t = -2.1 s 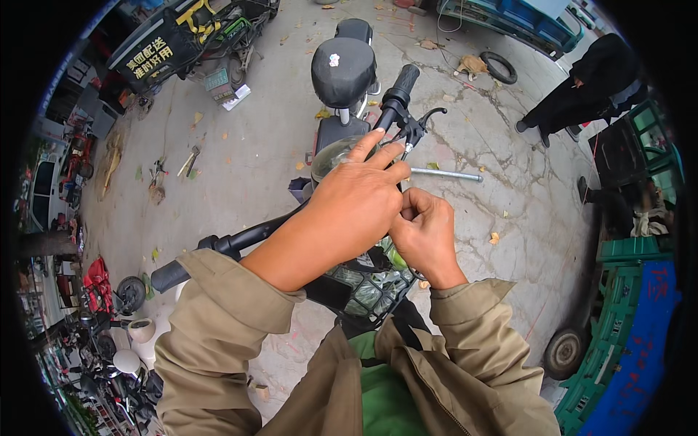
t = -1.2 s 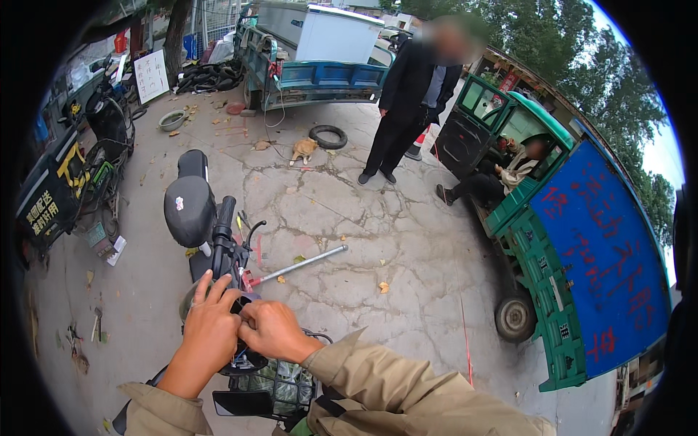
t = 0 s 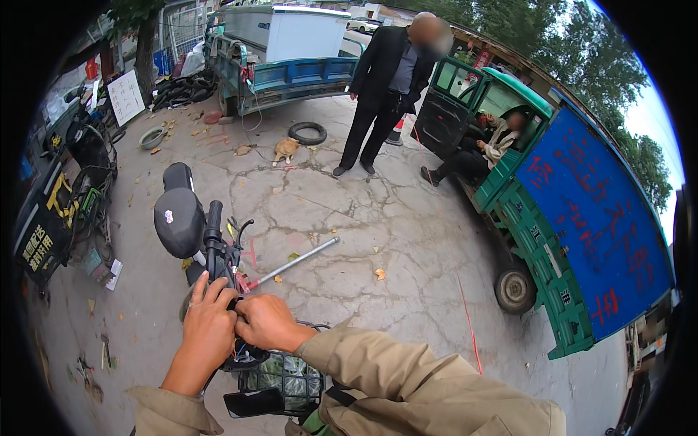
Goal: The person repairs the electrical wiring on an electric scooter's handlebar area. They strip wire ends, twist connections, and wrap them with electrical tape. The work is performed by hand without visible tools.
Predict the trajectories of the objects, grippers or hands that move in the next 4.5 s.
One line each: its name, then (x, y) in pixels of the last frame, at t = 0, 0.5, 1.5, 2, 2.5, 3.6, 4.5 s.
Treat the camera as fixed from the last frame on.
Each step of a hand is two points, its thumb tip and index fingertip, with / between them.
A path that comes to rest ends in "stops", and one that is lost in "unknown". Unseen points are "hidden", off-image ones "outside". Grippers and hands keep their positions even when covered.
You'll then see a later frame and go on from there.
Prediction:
bundle of colored wires: hidden hidden hidden hidden (243, 351) (234, 341) (234, 339)
right hand: (238, 321)/(246, 319) (234, 320)/(244, 318) (237, 324)/(241, 317) (240, 323)/(242, 315) (288, 296)/(285, 292) (256, 351)/(251, 348) (253, 343)/(248, 333)

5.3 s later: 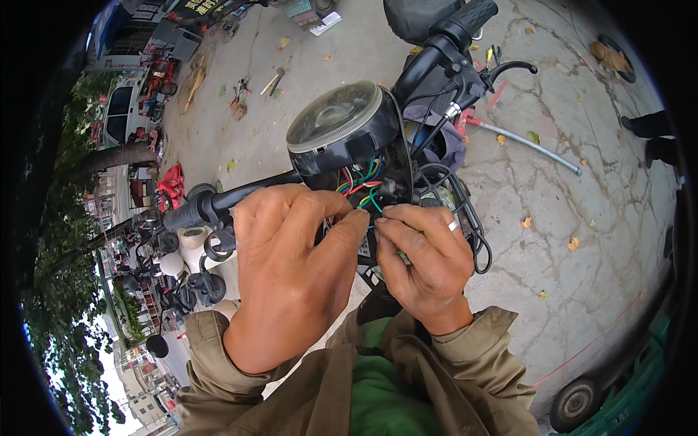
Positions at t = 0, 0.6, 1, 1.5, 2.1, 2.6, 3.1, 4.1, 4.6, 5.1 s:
bundle of colored wires: (361, 192) (374, 187) (370, 186) (373, 183) (371, 181) (368, 182) (364, 181) (364, 183) (359, 182) (354, 179)
left hand: (344, 242)/(355, 219) (351, 220)/(361, 202) (354, 220)/(359, 211) (353, 221)/(356, 212) (356, 216)/(358, 208) (352, 215)/(362, 206) (348, 223)/(358, 210) (340, 213)/(353, 205) (335, 214)/(352, 204) (332, 217)/(348, 206)
right hand: (384, 234)/(385, 221) (375, 236)/(382, 223) (375, 233)/(382, 220) (376, 228)/(382, 214) (376, 221)/(377, 212) (371, 221)/(370, 222) (369, 219)/(361, 220) (376, 238)/(360, 234) (421, 225)/(432, 204) (412, 217)/(421, 200)

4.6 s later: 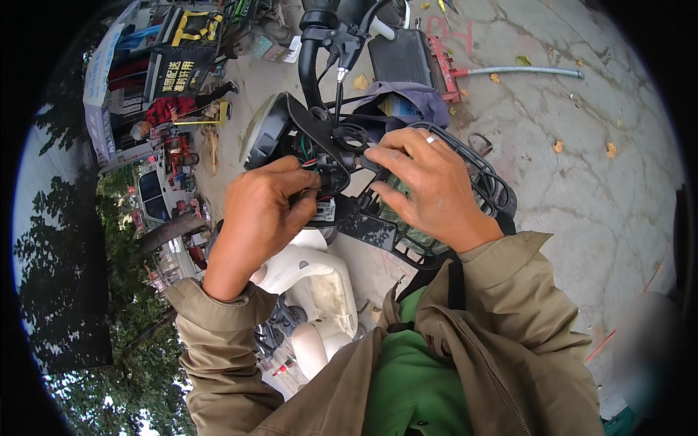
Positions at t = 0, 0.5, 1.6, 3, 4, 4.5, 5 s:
left hand: (302, 198)/(311, 185) (301, 201)/(310, 188) (298, 187)/(298, 182) (322, 133)/(323, 125) (323, 142)/(322, 131) (315, 154)/(315, 147) (302, 176)/(300, 177)
right hand: (384, 179)/(374, 155) (375, 176)/(372, 157) (372, 170)/(371, 154) (370, 125)/(378, 111) (369, 124)/(377, 114) (369, 133)/(377, 127) (364, 156)/(372, 146)

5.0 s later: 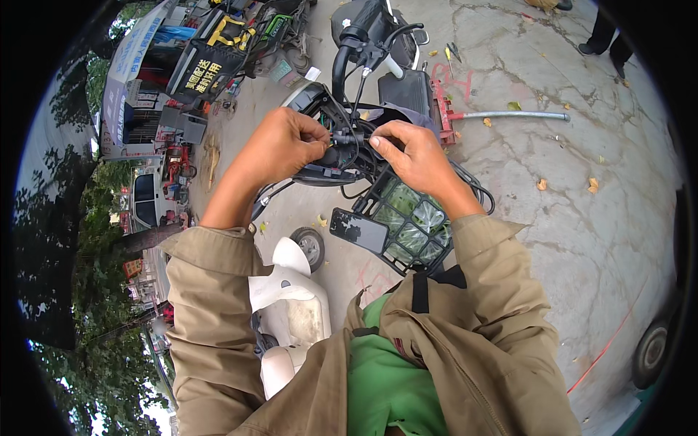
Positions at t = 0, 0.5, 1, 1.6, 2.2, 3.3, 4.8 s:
left hand: (319, 150)/(317, 151) (318, 160)/(322, 155) (319, 160)/(321, 156) (318, 163)/(317, 157) (318, 159)/(317, 154) (330, 127)/(331, 126) (327, 142)/(328, 141)
right hand: (373, 142)/(379, 139) (374, 148)/(379, 147) (375, 149)/(379, 146) (376, 148)/(380, 144) (374, 145)/(379, 142) (378, 114)/(376, 136) (386, 123)/(388, 105)

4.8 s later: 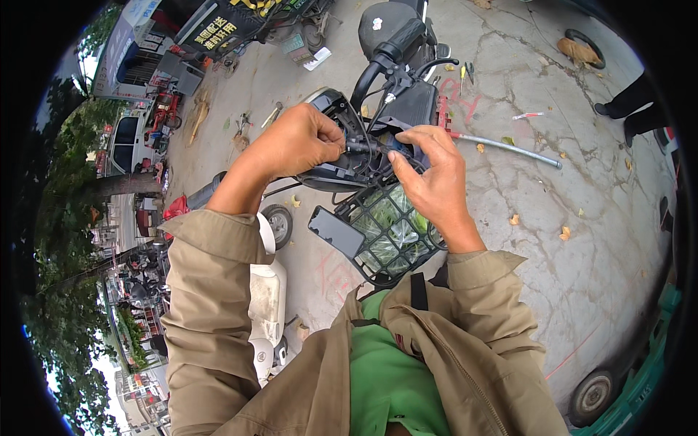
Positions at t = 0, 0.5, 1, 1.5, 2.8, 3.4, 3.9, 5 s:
bundle of colored wires: hidden (342, 147) (346, 152) (345, 156) (334, 162) stops
left hand: (334, 152)/(334, 151) (334, 171)/(337, 164) (340, 177)/(341, 170) (338, 179)/(341, 170) (329, 190)/(305, 163) (365, 272)/(361, 273) (347, 265)/(347, 282) (390, 239)/(378, 249)
right hand: (396, 153)/(403, 136) (364, 173)/(364, 158) (355, 177)/(355, 166) (352, 182)/(354, 175) (397, 183)/(399, 172) (477, 196)/(483, 213) (456, 98)/(464, 114) (447, 86)/(443, 93)

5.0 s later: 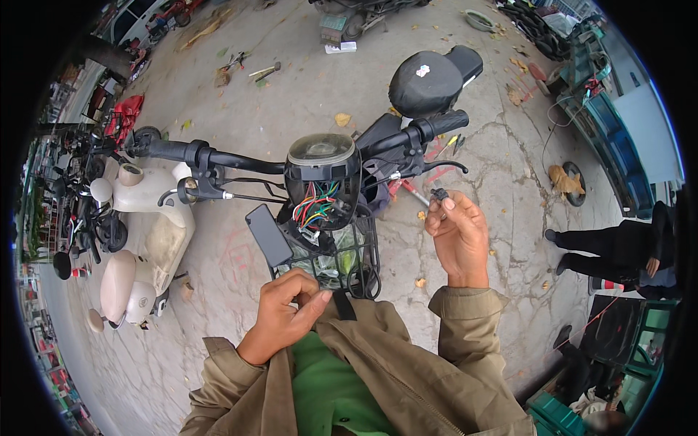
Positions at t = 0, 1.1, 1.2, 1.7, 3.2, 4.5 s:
small piece of black electrical tape: (440, 194) (369, 299) (368, 298) (354, 286) (345, 266) (316, 245)
left hand: (328, 293)/(314, 296) (349, 294)/(354, 292) (350, 295)/(355, 293) (353, 300)/(357, 282) (317, 300)/(312, 284) (301, 233)/(301, 220)
right hand: (448, 200)/(440, 200) (381, 303)/(377, 294) (378, 304)/(376, 295) (370, 281)/(368, 285) (348, 266)/(345, 262) (319, 262)/(326, 252)

